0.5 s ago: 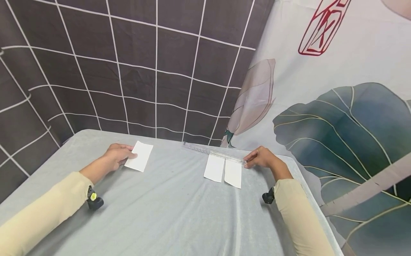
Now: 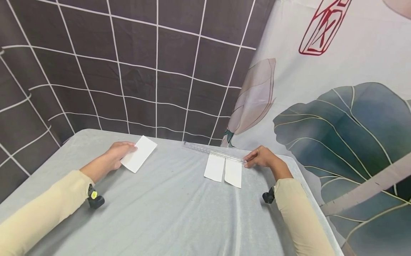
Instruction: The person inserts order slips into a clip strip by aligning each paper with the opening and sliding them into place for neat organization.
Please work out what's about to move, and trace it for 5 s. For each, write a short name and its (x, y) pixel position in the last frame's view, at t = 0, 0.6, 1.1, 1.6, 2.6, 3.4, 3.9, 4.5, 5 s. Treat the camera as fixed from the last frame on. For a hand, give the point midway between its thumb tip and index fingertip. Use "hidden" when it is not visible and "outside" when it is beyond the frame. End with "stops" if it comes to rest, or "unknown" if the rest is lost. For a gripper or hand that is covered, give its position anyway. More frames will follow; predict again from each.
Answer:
white paper slip: (139, 154) (143, 154) (147, 155) (151, 156) (160, 156) (169, 156) (174, 155) (177, 155) (179, 155)
left hand: (136, 147) (142, 150) (145, 151) (150, 152) (159, 152) (168, 151) (173, 151) (177, 150) (179, 150)

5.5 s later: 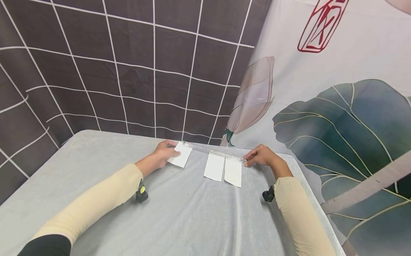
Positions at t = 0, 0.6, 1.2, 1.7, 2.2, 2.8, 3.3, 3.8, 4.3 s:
white paper slip: (180, 155) (183, 156) (186, 156) (189, 158) (192, 158) (194, 158) stops
left hand: (180, 151) (183, 152) (187, 152) (189, 153) (192, 154) stops

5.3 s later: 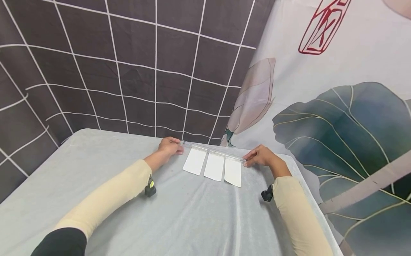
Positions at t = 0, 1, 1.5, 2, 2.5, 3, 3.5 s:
white paper slip: (195, 161) (195, 161) (195, 161) (194, 161) (181, 159) (176, 159) (176, 159)
clear plastic clip strip: (214, 151) (215, 152) (215, 151) (213, 150) (201, 147) (195, 147) (196, 147)
white paper slip: (215, 166) (215, 166) (215, 166) (213, 165) (202, 162) (196, 162) (197, 162)
white paper slip: (232, 172) (233, 172) (233, 171) (232, 169) (220, 165) (215, 164) (215, 164)
left hand: (183, 146) (185, 142) (186, 144) (183, 144) (172, 143) (165, 144) (166, 145)
right hand: (247, 164) (247, 162) (247, 162) (245, 158) (233, 154) (227, 153) (227, 153)

